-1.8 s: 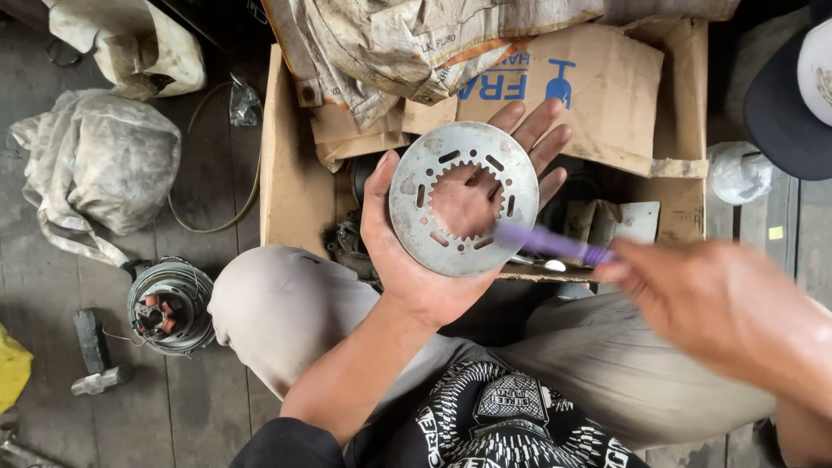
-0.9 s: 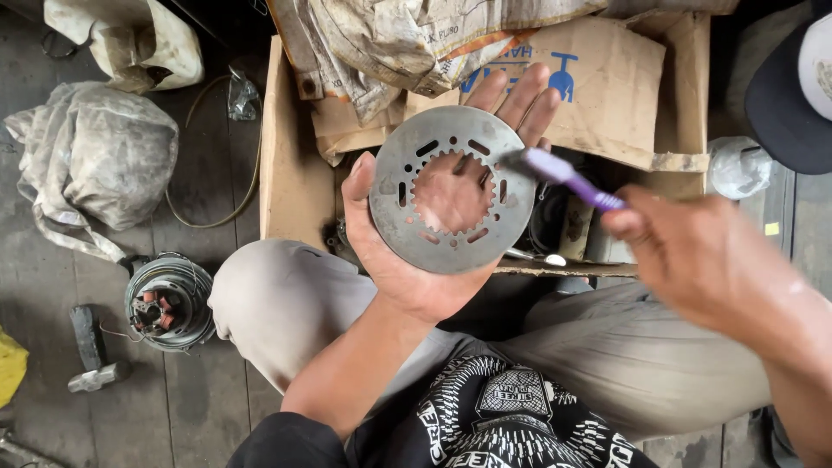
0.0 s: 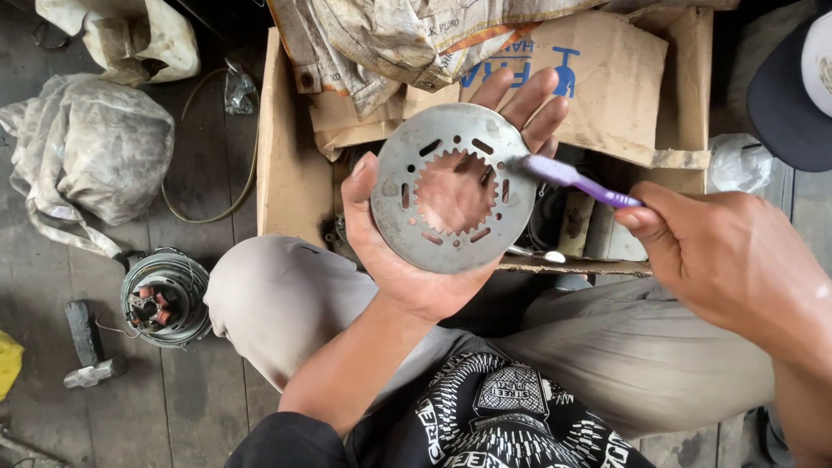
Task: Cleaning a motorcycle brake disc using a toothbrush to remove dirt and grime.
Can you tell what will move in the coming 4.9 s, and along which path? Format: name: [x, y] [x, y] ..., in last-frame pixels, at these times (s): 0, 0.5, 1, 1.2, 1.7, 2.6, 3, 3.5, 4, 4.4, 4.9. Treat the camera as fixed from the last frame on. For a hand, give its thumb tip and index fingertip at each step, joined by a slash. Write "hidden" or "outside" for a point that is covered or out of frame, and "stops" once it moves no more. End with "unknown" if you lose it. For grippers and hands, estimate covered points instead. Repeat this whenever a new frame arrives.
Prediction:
round slotted metal disc: [454, 189] [460, 187] [501, 205] [516, 207] [506, 202] [555, 158] [563, 186] [520, 190] [454, 166] stops
purple toothbrush: [588, 186] [576, 193] [591, 164] [537, 210] [521, 210] [594, 220] [743, 122] [618, 149] [558, 171] [557, 169] [507, 244]
left hand: [368, 157]/[503, 71] [382, 156]/[511, 74] [438, 153]/[563, 102] [456, 143]/[574, 114] [454, 141]/[560, 112] [457, 132]/[530, 116] [440, 138]/[543, 103] [422, 139]/[544, 126] [371, 137]/[475, 54] [372, 135]/[488, 62] [374, 128]/[494, 52]
right hand: [627, 211]/[649, 232] [613, 225]/[626, 240] [622, 196]/[645, 224] [573, 235]/[590, 244] [563, 244]/[596, 251] [603, 210]/[622, 206] [643, 202]/[644, 220] [620, 191]/[617, 182] [588, 206]/[605, 223] [592, 208]/[601, 223] [564, 254]/[588, 260]

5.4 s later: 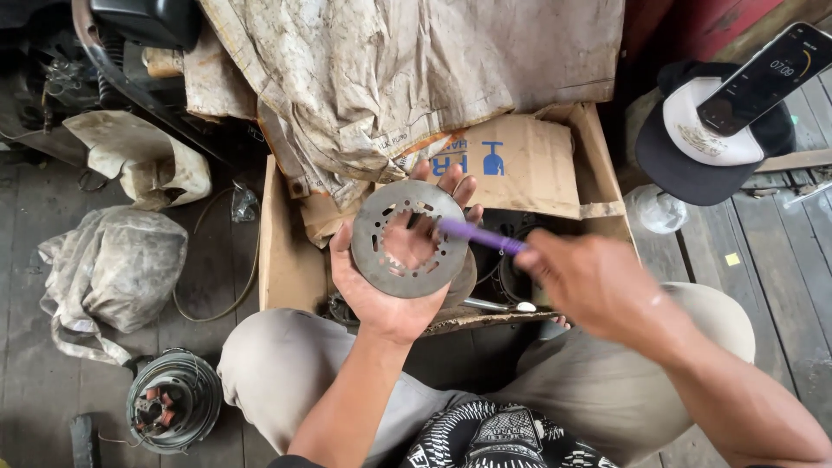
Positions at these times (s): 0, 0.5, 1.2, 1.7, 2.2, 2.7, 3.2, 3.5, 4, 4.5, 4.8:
round slotted metal disc: [410, 239] [410, 244] [408, 244] [405, 254] [385, 254] [385, 257] [412, 261] [417, 254] [496, 279] [487, 284] [466, 285]
purple toothbrush: [494, 239] [478, 306] [519, 265] [483, 279] [474, 276] [473, 278] [476, 265] [484, 317] [552, 301] [541, 335] [544, 329]
left hand: [346, 221]/[426, 166] [342, 232]/[427, 169] [344, 240]/[425, 165] [362, 270]/[409, 175] [353, 280]/[381, 177] [355, 283]/[382, 179] [372, 277]/[409, 186] [357, 246]/[425, 182] [449, 245]/[514, 225] [439, 246]/[511, 230] [419, 249]/[492, 227]
right hand: [526, 265]/[544, 271] [523, 310]/[534, 313] [543, 295]/[547, 307] [502, 310]/[518, 342] [490, 311]/[508, 356] [490, 307]/[510, 346] [488, 298]/[504, 332] [513, 327]/[520, 327] [591, 323]/[622, 338] [589, 351]/[613, 369] [597, 343]/[621, 362]

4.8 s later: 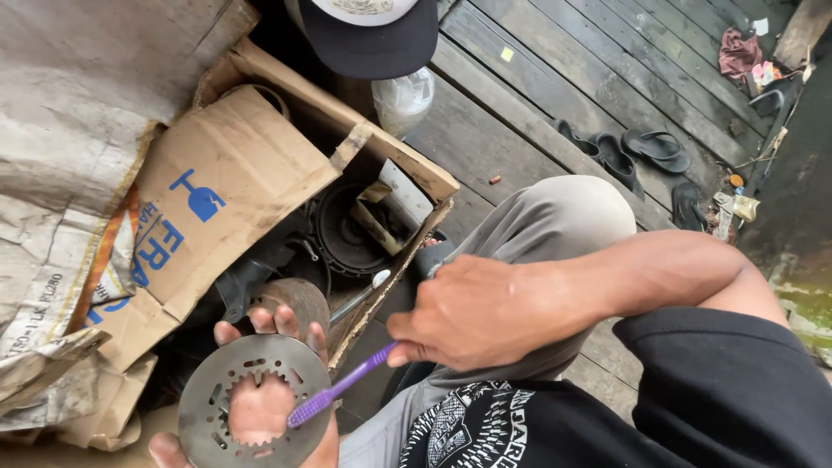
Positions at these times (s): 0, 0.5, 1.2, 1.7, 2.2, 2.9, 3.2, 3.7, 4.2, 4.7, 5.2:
round slotted metal disc: [255, 403] [254, 409] [255, 411] [251, 414] [261, 409] [253, 411] [249, 414] [248, 413] [244, 414] [242, 413] [234, 417]
purple toothbrush: [346, 382] [341, 373] [346, 387] [344, 392] [342, 362] [325, 388] [314, 384] [336, 422] [323, 369] [314, 356] [311, 395]
left hand: [163, 440]/[225, 326] [166, 442]/[225, 328] [158, 454]/[227, 338] [166, 450]/[220, 344] [226, 382]/[230, 339] [180, 420]/[221, 332] [155, 438]/[222, 330] [151, 437]/[219, 329] [149, 449]/[216, 337] [182, 413]/[209, 337] [172, 426]/[196, 346]
right hand: [395, 350]/[435, 327] [389, 348]/[431, 327] [396, 358]/[439, 337] [388, 360]/[439, 340] [392, 350]/[433, 326] [373, 368]/[413, 338] [362, 370]/[402, 339] [380, 383]/[420, 360] [372, 352]/[412, 325] [369, 351]/[409, 325] [362, 371]/[399, 340]

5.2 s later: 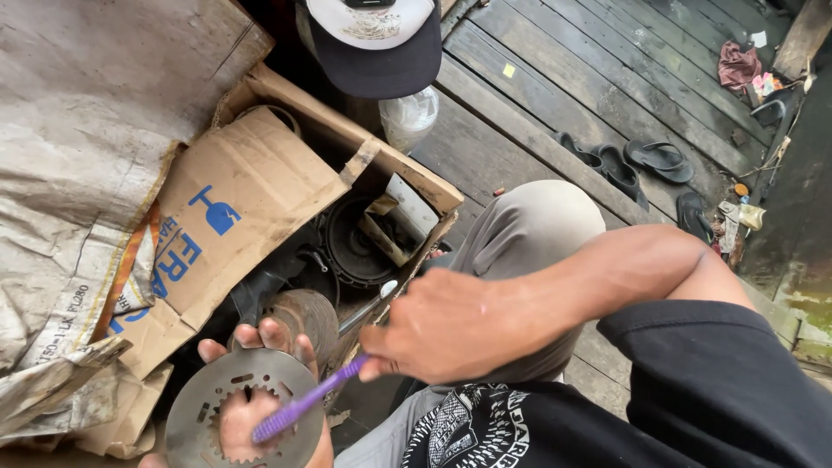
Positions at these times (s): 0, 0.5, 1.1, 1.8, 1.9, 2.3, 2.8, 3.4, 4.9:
round slotted metal disc: [244, 419] [246, 418] [239, 423] [230, 422] [231, 419] [217, 423] [217, 422] [218, 421] [207, 419]
purple toothbrush: [317, 394] [311, 390] [309, 391] [295, 380] [291, 373] [301, 404] [313, 413] [311, 399] [284, 377]
left hand: [184, 428]/[207, 350] [161, 456]/[210, 350] [210, 384]/[198, 356] [213, 397]/[186, 349] [196, 382]/[182, 350] [179, 393]/[167, 364] [173, 386]/[163, 364] [174, 388]/[165, 364] [171, 387]/[153, 354]
right hand: [367, 369]/[402, 338] [363, 371]/[399, 343] [366, 382]/[409, 364] [345, 358]/[381, 334] [343, 350]/[378, 327] [355, 381]/[393, 360] [358, 383]/[394, 358] [358, 364]/[393, 339] [333, 366]/[375, 340]

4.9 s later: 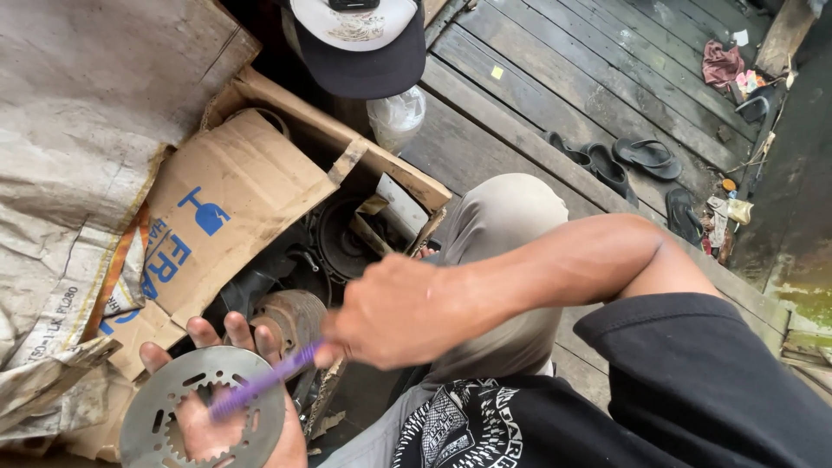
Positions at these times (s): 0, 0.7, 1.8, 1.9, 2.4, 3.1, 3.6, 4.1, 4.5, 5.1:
round slotted metal disc: [203, 419] [199, 417] [188, 425] [190, 426] [186, 432] [185, 443] [173, 457] outside outside outside
purple toothbrush: [276, 374] [278, 393] [276, 392] [272, 380] [278, 389] [280, 341] [308, 366] [322, 373] [301, 333] [297, 313]
left hand: [166, 388]/[148, 354] outside/[146, 349] outside/[139, 349] outside/[140, 347] outside/[138, 349] outside/[129, 357] outside/[125, 362] outside/[97, 369] outside/[43, 399] outside/[11, 459]
right hand: [324, 362]/[368, 337] [321, 365]/[368, 338] [320, 363]/[364, 337] [321, 359]/[362, 333] [330, 364]/[372, 340] [327, 335]/[364, 316] [346, 347]/[366, 331] [345, 352]/[366, 346] [333, 329]/[347, 324] [326, 318]/[351, 308]

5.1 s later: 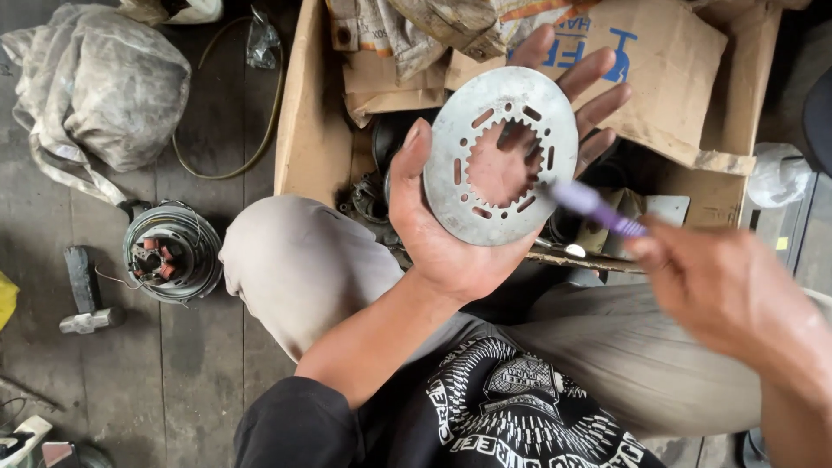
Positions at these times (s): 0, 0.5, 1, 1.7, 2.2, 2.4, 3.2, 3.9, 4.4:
round slotted metal disc: [501, 157] [502, 153] [498, 163] [498, 162] [487, 173] [495, 178] [500, 181] [527, 209] [511, 190]
purple toothbrush: [608, 217] [569, 263] [610, 268] [664, 203] [576, 255] [597, 228] [599, 249] [597, 252] [608, 233]
left hand: [424, 127]/[535, 60] [423, 124]/[543, 30] [407, 112]/[528, 53] [404, 118]/[538, 55] [419, 192]/[501, 98] [434, 209]/[496, 138] [431, 198]/[495, 139] [472, 170]/[554, 84] [463, 189]/[561, 75]
right hand: [630, 252]/[642, 269] [609, 280]/[613, 294] [640, 275]/[653, 274] [681, 236]/[677, 262] [608, 278]/[632, 321] [628, 255]/[645, 285] [632, 269]/[651, 295] [630, 275]/[649, 303] [632, 241]/[639, 238]

